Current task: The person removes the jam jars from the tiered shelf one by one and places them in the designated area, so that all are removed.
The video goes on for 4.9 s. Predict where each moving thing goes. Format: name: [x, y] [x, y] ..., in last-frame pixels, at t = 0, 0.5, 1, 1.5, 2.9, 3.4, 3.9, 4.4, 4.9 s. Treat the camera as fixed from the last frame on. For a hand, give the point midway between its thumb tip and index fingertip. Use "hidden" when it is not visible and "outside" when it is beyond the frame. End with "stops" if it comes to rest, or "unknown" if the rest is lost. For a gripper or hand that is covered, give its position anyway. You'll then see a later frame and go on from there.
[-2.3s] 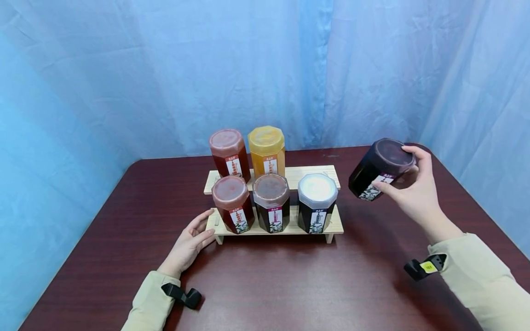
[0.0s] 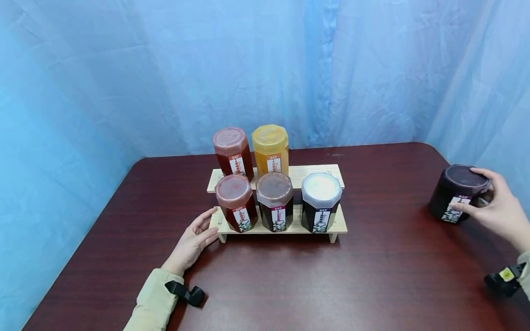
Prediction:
right hand: [464, 184] [464, 184] [470, 182] [471, 181] [470, 175] [436, 184] [409, 183] [367, 169] [336, 145]

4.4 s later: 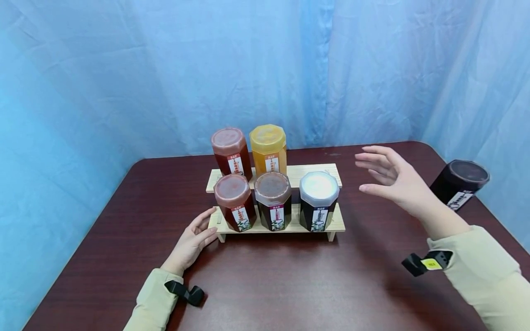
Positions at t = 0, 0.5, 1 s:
right hand: [364, 168] [333, 144] [300, 133]

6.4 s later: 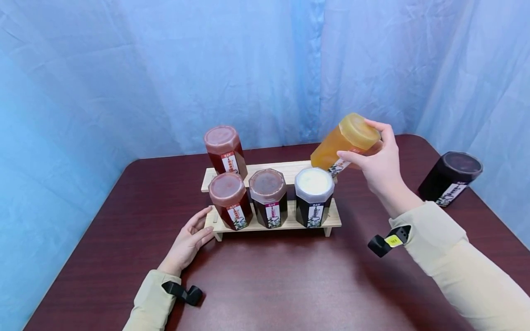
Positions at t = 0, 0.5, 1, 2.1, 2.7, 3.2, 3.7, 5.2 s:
yellow jam jar: [344, 145] [365, 156] [380, 173] [405, 186] [406, 184] [407, 184] stops
right hand: [353, 137] [373, 146] [387, 164] [411, 175] [412, 175] [412, 175] [413, 173] [419, 177]

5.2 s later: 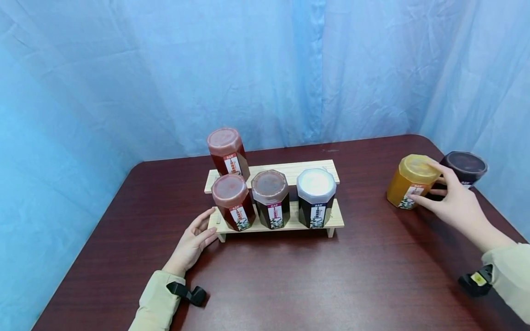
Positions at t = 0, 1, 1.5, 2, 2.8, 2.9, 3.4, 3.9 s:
right hand: [422, 177] [417, 190] [402, 192] [392, 183] [343, 159] [337, 154] [293, 142] [246, 148]

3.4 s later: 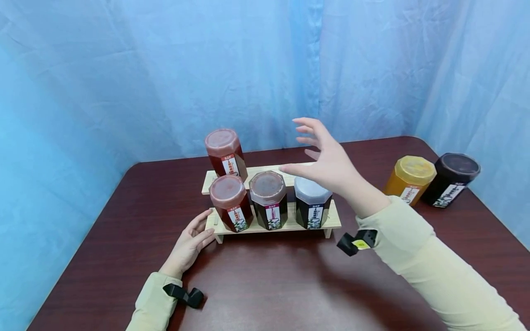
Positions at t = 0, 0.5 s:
right hand: [290, 143] [244, 149]

